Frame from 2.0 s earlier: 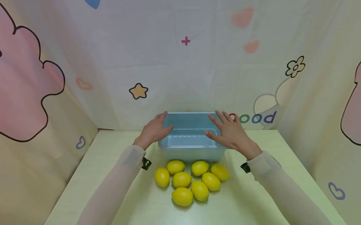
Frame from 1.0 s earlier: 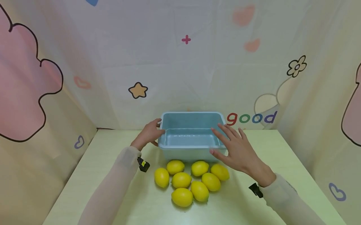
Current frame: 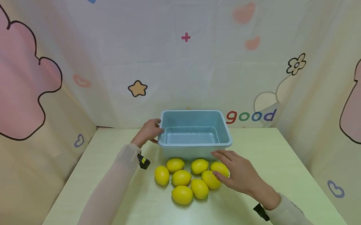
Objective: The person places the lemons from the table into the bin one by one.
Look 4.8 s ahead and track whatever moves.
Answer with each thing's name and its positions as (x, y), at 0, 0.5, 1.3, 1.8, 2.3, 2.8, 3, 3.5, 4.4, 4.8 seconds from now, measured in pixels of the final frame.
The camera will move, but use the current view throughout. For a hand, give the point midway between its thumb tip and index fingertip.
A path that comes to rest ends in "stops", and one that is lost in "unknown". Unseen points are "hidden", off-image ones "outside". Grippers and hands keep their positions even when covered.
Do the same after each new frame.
yellow lemon: (220, 169) (220, 169) (218, 170) (221, 169) (222, 171) (224, 172) (224, 172) (225, 169) (221, 160) (220, 152)
right hand: (212, 160) (215, 167) (216, 167) (216, 166) (217, 167) (218, 169) (219, 170) (218, 167) (213, 156) (211, 149)

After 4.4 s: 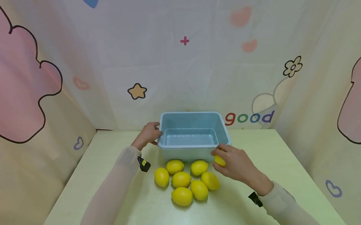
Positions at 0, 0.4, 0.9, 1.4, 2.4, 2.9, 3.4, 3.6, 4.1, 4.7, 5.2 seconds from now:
yellow lemon: (221, 161) (219, 153) (214, 143) (210, 134) (197, 120) (195, 111) (201, 109) (202, 109) (205, 116) (207, 120) (209, 122)
right hand: (212, 157) (211, 151) (206, 142) (201, 134) (192, 121) (191, 113) (197, 112) (199, 112) (202, 118) (204, 123) (206, 125)

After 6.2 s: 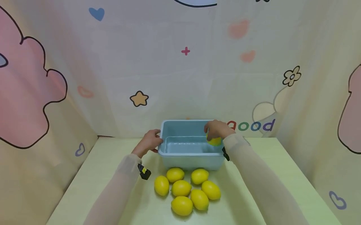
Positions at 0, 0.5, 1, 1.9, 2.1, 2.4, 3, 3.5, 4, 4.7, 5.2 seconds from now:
yellow lemon: (214, 140) (176, 151) stops
right hand: (207, 134) (207, 131) (206, 130) (206, 135) (207, 138) (209, 144) (211, 158) (209, 175) (209, 185) (208, 188) (207, 187)

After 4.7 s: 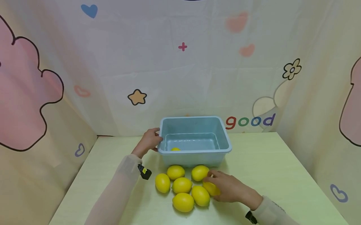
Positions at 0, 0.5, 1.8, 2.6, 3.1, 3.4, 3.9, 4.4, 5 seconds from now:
yellow lemon: (212, 188) (212, 188) (216, 191) (218, 189) (220, 186) (220, 185) (220, 175) (219, 161) (218, 149)
right hand: (208, 185) (208, 185) (214, 190) (216, 188) (215, 185) (215, 184) (215, 174) (214, 162) (212, 150)

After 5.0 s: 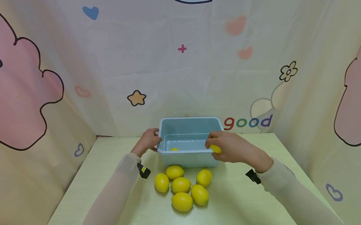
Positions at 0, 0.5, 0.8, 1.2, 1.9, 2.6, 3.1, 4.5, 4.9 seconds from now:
yellow lemon: (217, 149) (217, 137) (213, 131) (208, 125) (204, 119) (199, 122) (199, 125) (205, 143) (205, 143)
right hand: (211, 150) (212, 140) (208, 135) (203, 128) (200, 123) (196, 126) stops

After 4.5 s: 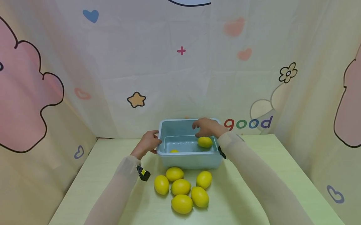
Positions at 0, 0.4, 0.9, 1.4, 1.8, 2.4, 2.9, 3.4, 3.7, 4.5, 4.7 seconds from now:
right hand: (195, 132) (195, 129) (196, 129) (197, 134) (197, 141) (198, 152) (198, 165) (198, 170) (200, 171) (201, 179) (200, 179)

